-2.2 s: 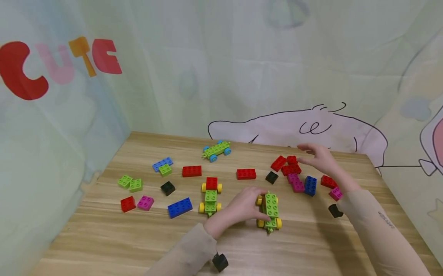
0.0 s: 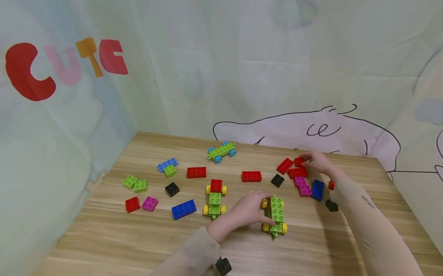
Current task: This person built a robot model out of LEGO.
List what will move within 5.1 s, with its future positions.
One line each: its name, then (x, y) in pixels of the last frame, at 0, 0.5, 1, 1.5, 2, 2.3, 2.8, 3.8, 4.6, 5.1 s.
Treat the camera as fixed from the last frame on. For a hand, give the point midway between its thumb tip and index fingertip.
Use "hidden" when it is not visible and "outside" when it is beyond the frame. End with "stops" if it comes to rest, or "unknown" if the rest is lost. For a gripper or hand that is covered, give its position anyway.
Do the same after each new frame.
small red square brick: (299, 162) (300, 161) (303, 158) (304, 152) (300, 154) (292, 163) (283, 180) (279, 197) stops
right hand: (290, 160) (290, 160) (293, 157) (295, 151) (290, 153) (283, 162) (274, 179) (270, 195) stops

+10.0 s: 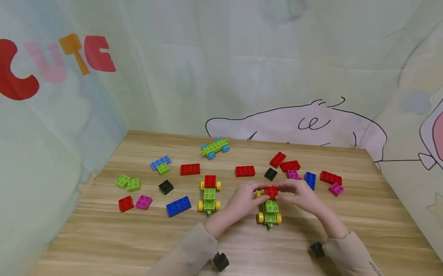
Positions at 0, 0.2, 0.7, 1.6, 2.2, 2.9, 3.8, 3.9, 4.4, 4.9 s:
small red square brick: (271, 192) (271, 192) (272, 192) (271, 192) (271, 192) (274, 192) (287, 190) (290, 190) (297, 191) (297, 192)
green brick car with yellow wheels: (270, 208) (270, 208) (270, 208) (270, 208) (270, 208) (273, 208) (285, 205) (287, 206) (294, 206) (294, 208)
left hand: (260, 189) (260, 189) (260, 189) (260, 190) (260, 190) (262, 189) (266, 188) (266, 188) (244, 178) (200, 154)
right hand: (265, 190) (265, 191) (266, 190) (266, 191) (262, 191) (264, 190) (278, 189) (280, 189) (287, 190) (288, 191)

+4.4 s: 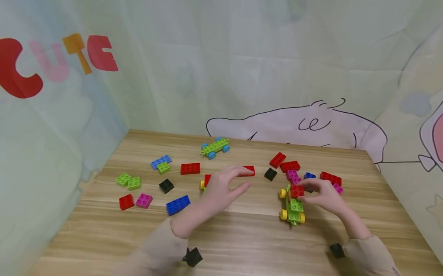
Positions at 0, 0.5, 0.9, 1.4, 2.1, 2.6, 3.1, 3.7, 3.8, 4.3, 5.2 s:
light blue flat brick: (161, 161) (161, 161) (161, 161) (161, 161) (161, 161) (161, 161) (161, 162) (161, 160) (160, 159) (162, 147) (217, 154)
left hand: (244, 177) (200, 153) (176, 143) (153, 143) (148, 156) (150, 161) (151, 163) (150, 162) (149, 160) (152, 149) (203, 156)
right hand: (287, 190) (287, 191) (287, 190) (291, 186) (295, 185) (295, 185) (295, 185) (296, 185) (296, 185) (292, 182) (267, 169)

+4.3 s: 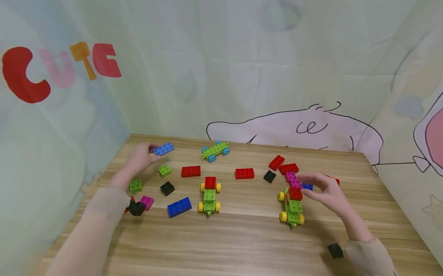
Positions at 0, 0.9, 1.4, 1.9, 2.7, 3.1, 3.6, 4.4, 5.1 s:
light blue flat brick: (163, 150) (217, 155) (239, 173) (246, 185) (247, 210) (246, 225) (245, 237) (245, 242) (245, 243)
left hand: (154, 152) (203, 158) (224, 175) (231, 187) (233, 211) (232, 225) (230, 236) (231, 242) (231, 242)
right hand: (290, 182) (266, 170) (250, 174) (244, 183) (243, 210) (242, 227) (242, 237) (241, 242) (242, 242)

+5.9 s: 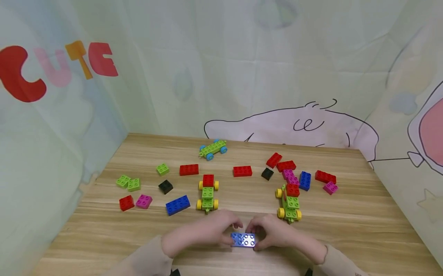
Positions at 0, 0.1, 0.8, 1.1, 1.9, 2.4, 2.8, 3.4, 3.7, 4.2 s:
left hand: (231, 234) (231, 227) (194, 162) (189, 160) (184, 166) (183, 167) (184, 167) (184, 168) (184, 168) (184, 162)

